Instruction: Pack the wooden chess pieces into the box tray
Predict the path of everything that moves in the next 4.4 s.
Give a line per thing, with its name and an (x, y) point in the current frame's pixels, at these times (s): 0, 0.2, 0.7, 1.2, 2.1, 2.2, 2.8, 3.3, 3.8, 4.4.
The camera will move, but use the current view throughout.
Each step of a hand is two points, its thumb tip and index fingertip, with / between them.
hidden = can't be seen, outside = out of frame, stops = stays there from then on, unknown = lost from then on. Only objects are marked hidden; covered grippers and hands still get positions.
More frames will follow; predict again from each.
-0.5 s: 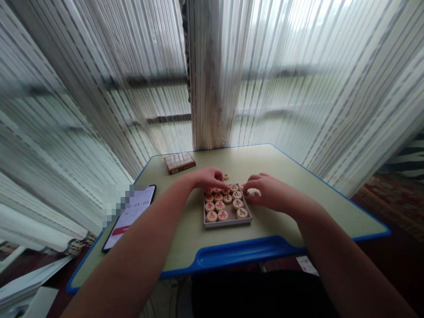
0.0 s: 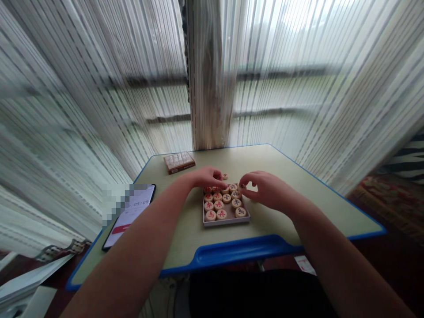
round wooden chess piece: (242, 189) (235, 186) (228, 196) stops
right hand: (242, 190)/(241, 189) (235, 187)/(234, 180) (228, 199)/(226, 201) (229, 194)/(228, 192) (228, 209)/(226, 209) (229, 209)/(226, 207) (229, 209)/(230, 206) (238, 202)/(240, 199) (237, 203)/(241, 200) (238, 211)/(236, 214)

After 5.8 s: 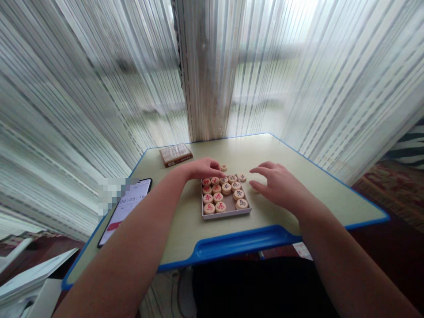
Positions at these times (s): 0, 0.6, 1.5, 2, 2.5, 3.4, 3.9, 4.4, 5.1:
round wooden chess piece: hidden hidden (254, 180) (248, 174) (249, 172) (235, 186) (228, 197) (230, 201) (230, 201)
left hand: (227, 177)/(219, 177) (227, 169)/(219, 170) (226, 166)/(221, 169) (241, 172)/(241, 173) (249, 171)/(249, 174) (234, 161)/(233, 164) (227, 158)/(226, 162) (226, 162)/(224, 167) (219, 169)/(216, 171)
right hand: (250, 179)/(249, 172) (250, 184)/(244, 182) (249, 181)/(246, 177) (245, 176)/(244, 163) (245, 176)/(247, 168) (234, 190)/(232, 183) (229, 197)/(227, 190) (250, 182)/(247, 180) (243, 185)/(242, 183)

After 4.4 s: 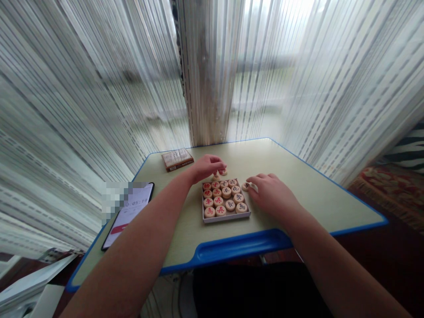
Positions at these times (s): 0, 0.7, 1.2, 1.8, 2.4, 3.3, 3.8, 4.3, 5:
round wooden chess piece: (246, 186) (245, 188) (245, 188) (245, 188) (237, 190) (230, 194) (228, 200) stops
left hand: (226, 167)/(224, 172) (219, 173)/(216, 176) stops
right hand: (249, 186)/(247, 184) (243, 189)/(242, 187) (243, 189)/(242, 187) (243, 190)/(241, 187) (233, 195)/(231, 189) (230, 200)/(223, 195) (228, 203)/(225, 204) (231, 204)/(228, 209) (230, 205)/(227, 209)

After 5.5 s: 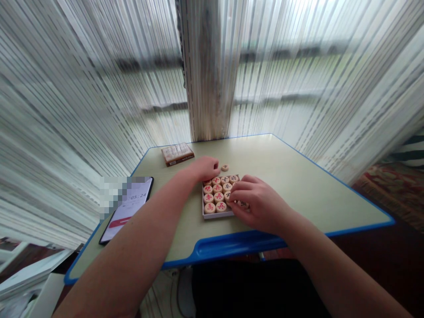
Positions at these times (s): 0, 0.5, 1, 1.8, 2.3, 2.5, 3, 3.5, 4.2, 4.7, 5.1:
round wooden chess piece: (229, 196) (229, 196) (230, 197) (229, 197) (229, 197) (229, 198) (231, 205) stops
right hand: (231, 203)/(230, 207) (233, 202)/(233, 210) (246, 201)/(245, 212) (232, 197)/(228, 201) (237, 206)/(234, 210) (235, 206)/(237, 214) (235, 201)/(232, 204) (234, 202)/(235, 208) (236, 211)/(231, 216) (235, 208)/(234, 214) (235, 203)/(235, 208)

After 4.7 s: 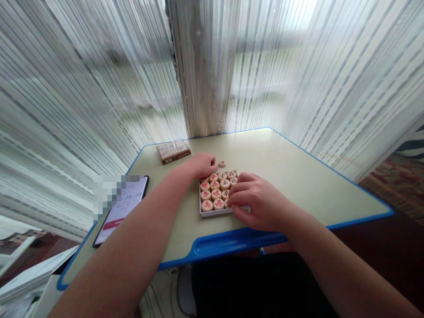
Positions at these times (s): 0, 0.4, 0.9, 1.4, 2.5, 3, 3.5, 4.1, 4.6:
right hand: (233, 205)/(232, 210) (233, 199)/(233, 204) (232, 199)/(231, 203) (232, 198)/(231, 202) (230, 198)/(229, 200) (230, 198)/(229, 200) (230, 198)/(229, 200) (231, 195)/(233, 198) (234, 190)/(232, 187)

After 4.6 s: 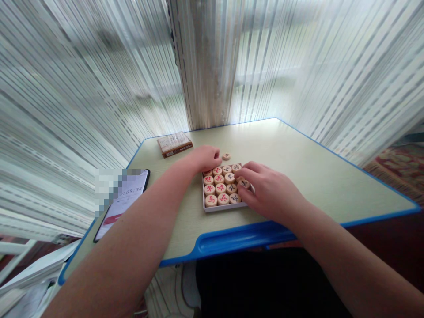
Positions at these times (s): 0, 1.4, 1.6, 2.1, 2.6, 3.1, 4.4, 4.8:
right hand: (240, 184)/(237, 181) (237, 183)/(244, 186) (239, 185)/(244, 186) (242, 182)/(239, 183) (245, 184)/(238, 185) (253, 183)/(245, 182) (238, 182)/(246, 187) (243, 183)/(247, 184)

